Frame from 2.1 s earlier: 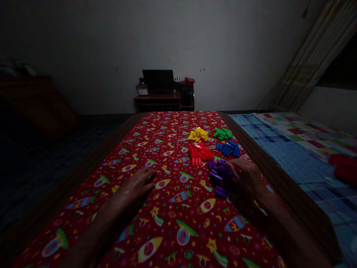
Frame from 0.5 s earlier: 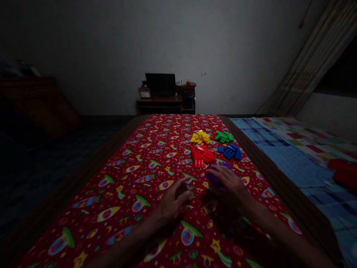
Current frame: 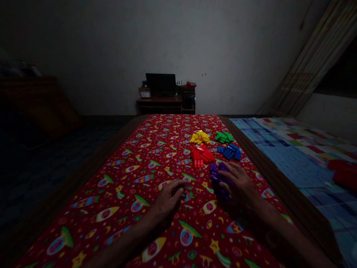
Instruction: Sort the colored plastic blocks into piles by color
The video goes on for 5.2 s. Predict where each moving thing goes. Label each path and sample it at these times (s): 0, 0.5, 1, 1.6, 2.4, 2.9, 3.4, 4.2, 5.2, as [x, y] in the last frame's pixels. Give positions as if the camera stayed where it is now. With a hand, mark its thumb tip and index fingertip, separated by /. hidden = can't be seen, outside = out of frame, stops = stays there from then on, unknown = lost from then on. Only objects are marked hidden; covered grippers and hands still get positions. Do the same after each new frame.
left hand: [185, 189]/[189, 184] [184, 191]/[189, 187] [208, 216]/[209, 185] [230, 201]/[229, 170] [146, 160]/[146, 151] [128, 162]/[129, 158] stops
right hand: [220, 184]/[217, 174] [217, 190]/[212, 177] [225, 162]/[218, 162] [229, 171]/[222, 166] [250, 156]/[249, 166] [244, 159]/[247, 170] stops

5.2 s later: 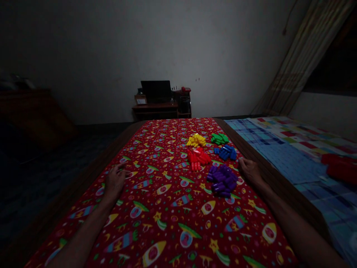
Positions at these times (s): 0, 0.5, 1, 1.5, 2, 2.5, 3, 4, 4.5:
purple plastic blocks: [223, 180] [223, 180] [223, 180] [223, 180] [213, 178] [219, 178] [182, 166] [164, 162] [151, 165]
yellow plastic blocks: [196, 141] [196, 141] [196, 141] [194, 141] [167, 154] [166, 156] [157, 159] [136, 159] [144, 154]
green plastic blocks: [220, 139] [220, 139] [220, 139] [207, 140] [180, 147] [180, 148] [174, 145] stops
red plastic blocks: [198, 158] [198, 158] [198, 158] [198, 158] [189, 168] [191, 165] [169, 169] [145, 159] [149, 165]
blue plastic blocks: [225, 153] [225, 153] [225, 153] [219, 154] [204, 164] [208, 161] [176, 157] [168, 156] [170, 155]
left hand: [125, 171]/[127, 165] [126, 171]/[127, 166] [126, 170]/[127, 170] [126, 172]/[129, 172] [129, 172]/[131, 171] [192, 199]/[199, 186] [202, 186]/[203, 185] [157, 176]/[161, 170] [147, 178]/[144, 162]
right hand: [239, 159]/[243, 168] [238, 159]/[242, 169] [234, 129]/[226, 131] [207, 127]/[200, 132] [176, 131]/[169, 140] [225, 150]/[217, 151] [178, 144]/[170, 151] [187, 173]/[181, 159] [169, 177]/[166, 159]

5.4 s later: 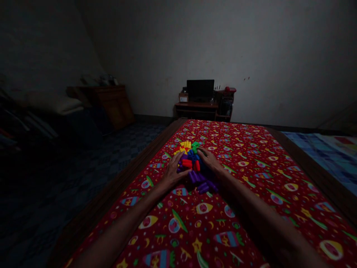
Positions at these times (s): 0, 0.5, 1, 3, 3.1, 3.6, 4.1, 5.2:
purple plastic blocks: [199, 180] [198, 185] [201, 189] hidden hidden hidden hidden hidden
green plastic blocks: [196, 147] [194, 154] [193, 164] hidden hidden hidden hidden hidden
red plastic blocks: [189, 165] [188, 173] [186, 176] hidden hidden hidden hidden hidden
blue plastic blocks: [193, 157] [197, 167] [200, 176] hidden hidden hidden hidden hidden
heap of multicolored blocks: hidden hidden hidden [195, 175] [194, 175] [204, 185] [200, 183] [208, 176]
left hand: [191, 170]/[186, 152] [179, 144]/[182, 140] [186, 141]/[185, 139] [191, 140]/[192, 140] [199, 145]/[199, 146] [205, 190]/[211, 177] [207, 230]/[219, 209] [191, 164]/[192, 155]
right hand: [197, 151]/[194, 149] [203, 136]/[195, 137] [189, 139]/[186, 144] [241, 171]/[237, 165] stops

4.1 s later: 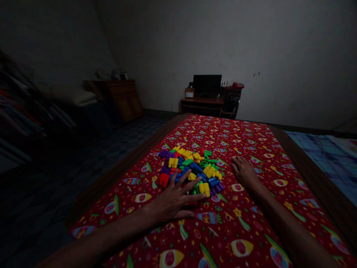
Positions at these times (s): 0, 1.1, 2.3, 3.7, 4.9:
heap of multicolored blocks: [190, 171] [200, 167] [215, 172] [224, 175] [222, 166]
left hand: [192, 210]/[204, 193] [185, 154]/[187, 146] [199, 157]/[203, 150] [231, 134]/[233, 135] [249, 212]/[256, 207]
right hand: [233, 164]/[231, 159] [233, 164]/[231, 160] [263, 173]/[261, 166] [262, 171]/[261, 165] [253, 165]/[243, 159]

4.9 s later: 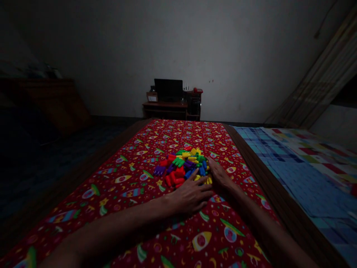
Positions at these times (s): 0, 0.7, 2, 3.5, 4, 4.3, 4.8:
heap of multicolored blocks: [186, 168] [183, 171] [180, 176] stops
yellow plastic block: hidden hidden [193, 151] [193, 151] [194, 153] [197, 153] [202, 152]
left hand: [209, 205]/[214, 199] [178, 193]/[187, 186] [158, 159]/[162, 159] stops
right hand: [209, 161]/[203, 157] [207, 164]/[203, 159] [225, 149]/[229, 145] [199, 154]/[193, 148] [196, 157]/[193, 156] [201, 155]/[199, 155] [206, 153]/[203, 149]

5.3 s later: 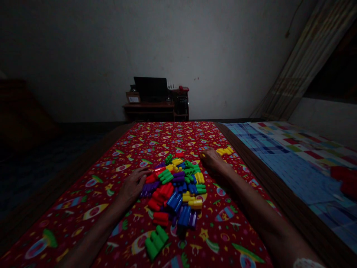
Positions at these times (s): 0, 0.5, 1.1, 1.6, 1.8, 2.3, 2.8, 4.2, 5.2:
yellow plastic block: [203, 155] [206, 150] [217, 150] [223, 149] [223, 149] hidden hidden hidden hidden
yellow plastic block: [177, 162] [177, 162] [177, 162] [177, 163] [182, 160] [225, 146] [223, 147] stops
yellow plastic block: hidden hidden hidden hidden hidden [177, 167] [177, 167] [177, 167] [231, 153]
right hand: [204, 158]/[203, 160] [210, 154]/[209, 156] [219, 148]/[214, 145] [180, 168]/[173, 163] [185, 162]/[182, 161] [227, 147]/[224, 146] [223, 149]/[219, 148] [184, 164]/[177, 159] [231, 145]/[228, 145]

